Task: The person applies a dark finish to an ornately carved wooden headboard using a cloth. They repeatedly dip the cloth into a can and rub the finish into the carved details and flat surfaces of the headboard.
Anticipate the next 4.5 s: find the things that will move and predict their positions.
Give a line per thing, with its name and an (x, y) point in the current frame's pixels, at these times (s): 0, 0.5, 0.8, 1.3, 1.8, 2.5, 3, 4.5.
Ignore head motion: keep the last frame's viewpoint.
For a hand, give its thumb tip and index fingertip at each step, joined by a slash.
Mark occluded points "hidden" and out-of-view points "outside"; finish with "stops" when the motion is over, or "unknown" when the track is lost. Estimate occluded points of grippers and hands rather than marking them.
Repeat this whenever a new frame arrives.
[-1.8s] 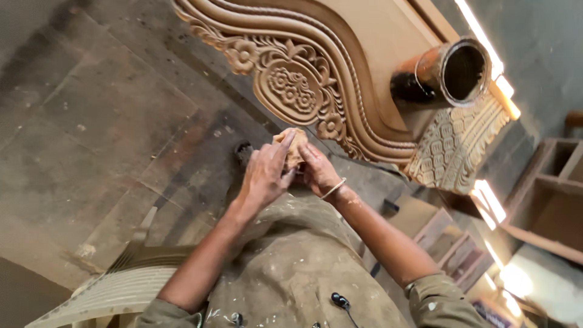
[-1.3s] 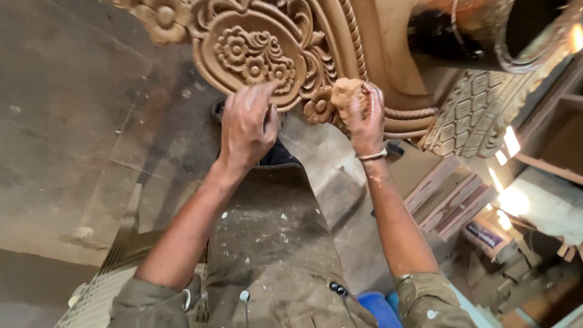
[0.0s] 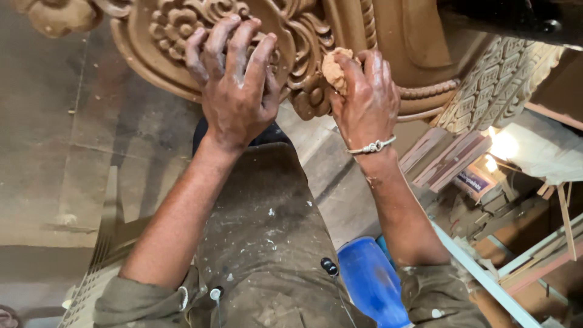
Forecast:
orange-stained cloth wad: (338, 70) (379, 63) (343, 65) (354, 45) (348, 42) (328, 28) (369, 15) outside
left hand: (257, 71)/(266, 38) (254, 75)/(265, 41) (257, 74)/(267, 41) (257, 75)/(268, 43) (258, 73)/(268, 41) (258, 76)/(268, 46) (256, 77)/(266, 45) (259, 69)/(253, 42)
right hand: (333, 93)/(340, 56) (371, 61)/(385, 33) (333, 86)/(337, 46) (346, 50)/(353, 24) (354, 47)/(349, 23) (313, 30)/(319, 7) outside outside

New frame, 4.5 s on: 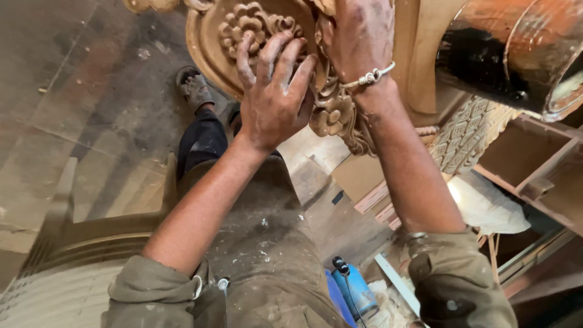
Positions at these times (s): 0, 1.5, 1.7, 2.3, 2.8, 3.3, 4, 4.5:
orange-stained cloth wad: (325, 7) (306, 2) (297, 2) (340, 12) outside outside (364, 33) (320, 20)
left hand: (305, 85)/(308, 61) (261, 56)/(248, 8) (257, 53)/(247, 7) (254, 53)/(251, 12) (248, 50)/(245, 13) (248, 51)/(246, 14) (250, 57)/(245, 17) (249, 51)/(245, 16)
right hand: (327, 19)/outside (312, 20)/outside (309, 18)/outside (329, 13)/outside (327, 5)/outside outside (371, 26)/outside (314, 12)/outside

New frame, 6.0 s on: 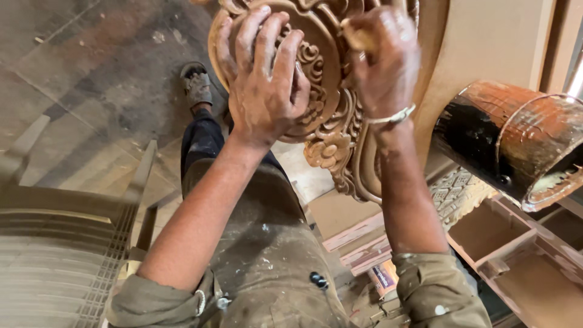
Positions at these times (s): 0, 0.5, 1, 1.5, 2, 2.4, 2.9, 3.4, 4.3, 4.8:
orange-stained cloth wad: (360, 37) (400, 53) (328, 15) outside (364, 19) (378, 44) (322, 58) (358, 58) (339, 80) (365, 115)
left hand: (288, 68)/(292, 34) (288, 71)/(293, 31) (293, 66)/(292, 28) (290, 65)/(290, 23) (291, 65)/(288, 29) (270, 59)/(265, 18) (270, 64)/(262, 27) (280, 63)/(278, 28) (292, 62)/(296, 26) (298, 62)/(308, 26)
right hand: (352, 41)/(354, 19) (410, 40)/(417, 10) (333, 47)/(335, 1) (350, 6)/outside outside (379, 36)/(393, 6) (335, 71)/(334, 31) (368, 73)/(373, 46) (344, 106)/(338, 77) (357, 134)/(361, 100)

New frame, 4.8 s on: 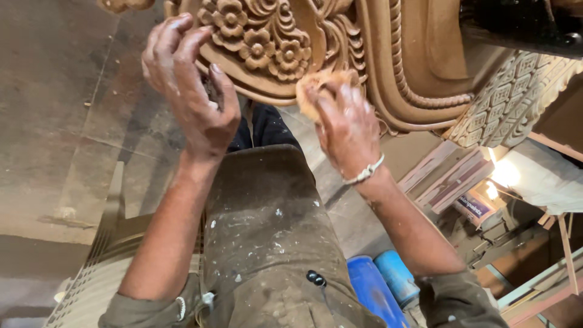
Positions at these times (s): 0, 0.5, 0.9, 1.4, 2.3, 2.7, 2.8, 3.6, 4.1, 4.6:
orange-stained cloth wad: (323, 91) (305, 32) (334, 51) (333, 61) (363, 87) (344, 70) (346, 70) (339, 62) (342, 64) (376, 70)
left hand: (217, 67)/(203, 31) (223, 65)/(211, 27) (235, 63)/(232, 31) (240, 61)/(243, 23) (244, 66)/(257, 34) (249, 66)/(260, 36) (251, 67)/(262, 39) stops
right hand: (323, 113)/(311, 77) (334, 55)/(314, 28) (342, 83)/(341, 45) (326, 88)/(340, 44) (372, 84)/(362, 48) (337, 86)/(342, 56) (338, 70)/(349, 45) (334, 62)/(344, 40) (343, 42)/(344, 35) (378, 52)/(387, 28)

